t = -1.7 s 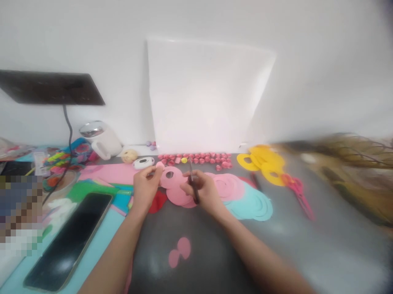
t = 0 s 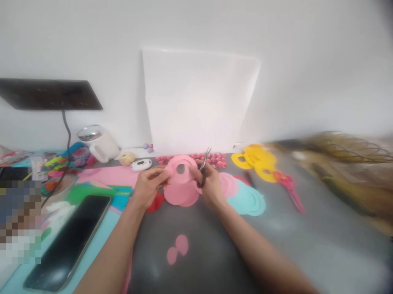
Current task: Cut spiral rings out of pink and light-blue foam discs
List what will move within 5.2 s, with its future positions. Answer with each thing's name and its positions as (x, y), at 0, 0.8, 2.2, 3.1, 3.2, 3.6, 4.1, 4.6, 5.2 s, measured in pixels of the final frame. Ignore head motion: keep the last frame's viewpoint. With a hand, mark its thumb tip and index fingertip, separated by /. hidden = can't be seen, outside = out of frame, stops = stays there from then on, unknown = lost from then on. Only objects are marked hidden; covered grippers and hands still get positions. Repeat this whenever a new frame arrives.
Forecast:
black-handled scissors: (204, 168) (213, 162) (198, 173) (203, 168) (195, 175) (184, 188) (184, 186) stops
pink foam spiral ring: (181, 171) (211, 177) (215, 176) stops
pink foam disc: (181, 192) (183, 190) (181, 185) (172, 169) (162, 163) (164, 162) (164, 162) (165, 163) (167, 164)
left hand: (171, 172)/(171, 176) (184, 208)/(184, 194) (178, 191)/(179, 186) (172, 174)/(169, 179) (166, 168)/(164, 172) (166, 169)/(164, 177) (168, 171)/(167, 180) (170, 174)/(164, 186) (171, 176)/(165, 186)
right hand: (190, 167)/(193, 163) (213, 168)/(211, 161) (192, 175)/(190, 169) (188, 173)/(191, 166) (182, 184)/(183, 173) (171, 203)/(175, 185) (171, 198)/(176, 187) (171, 195)/(178, 186) (173, 193)/(180, 187)

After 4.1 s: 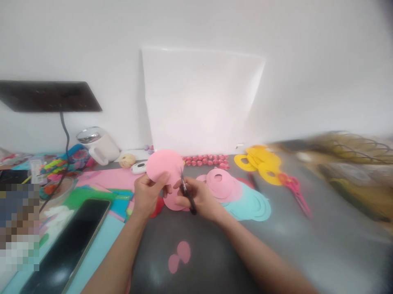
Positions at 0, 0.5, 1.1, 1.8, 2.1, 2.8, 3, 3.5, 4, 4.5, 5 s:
left hand: (169, 175)/(168, 184) (171, 178)/(165, 190) (172, 179)/(166, 191) (173, 183)/(167, 191) (171, 179)/(166, 189) (178, 182)/(172, 196) (179, 184)/(169, 199) (177, 183)/(169, 196) (178, 182)/(169, 196) (176, 183)/(168, 194) (174, 177)/(169, 188)
right hand: (173, 204)/(178, 191) (173, 200)/(180, 191) (174, 198)/(182, 191) (175, 199)/(184, 189) (175, 197)/(183, 190) (172, 197)/(180, 190) (175, 198)/(182, 188) (176, 195)/(184, 189) (175, 198)/(183, 187) (176, 195)/(185, 188) (177, 194)/(182, 185)

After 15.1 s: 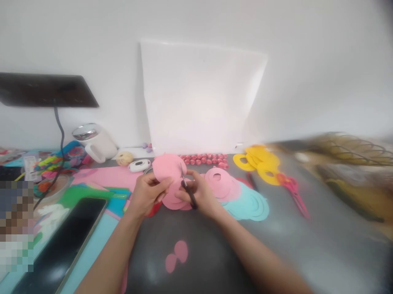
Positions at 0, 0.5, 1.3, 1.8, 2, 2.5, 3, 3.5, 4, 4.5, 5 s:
left hand: (174, 182)/(166, 188) (172, 178)/(165, 185) (175, 183)/(166, 188) (173, 178)/(166, 185) (170, 173)/(166, 181) (175, 183)/(165, 191) (174, 182)/(166, 188) (173, 177)/(167, 184) (173, 183)/(164, 192) (173, 180)/(164, 188) (173, 175)/(168, 187)
right hand: (174, 195)/(180, 176) (174, 194)/(180, 177) (174, 196)/(181, 175) (175, 194)/(180, 176) (175, 192)/(179, 183) (174, 199)/(180, 179) (174, 197)/(181, 184) (173, 197)/(180, 186) (174, 201)/(181, 181) (174, 197)/(182, 186) (174, 196)/(181, 186)

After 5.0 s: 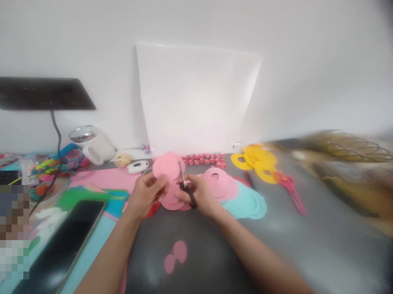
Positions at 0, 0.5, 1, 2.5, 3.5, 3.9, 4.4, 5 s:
pink foam disc: (168, 167) (167, 173) (166, 172) (164, 173) (165, 174) (166, 172) (166, 170) (163, 175)
left hand: (170, 176)/(165, 187) (172, 182)/(162, 198) (172, 184)/(163, 193) (171, 180)/(161, 199) (170, 181)/(160, 198) (170, 181)/(161, 192) (167, 175)/(163, 189) (171, 180)/(162, 200)
right hand: (171, 196)/(178, 186) (170, 201)/(178, 185) (171, 199)/(179, 186) (170, 203)/(176, 187) (171, 204)/(179, 186) (171, 202)/(178, 187) (170, 200)/(178, 187) (169, 206)/(177, 189)

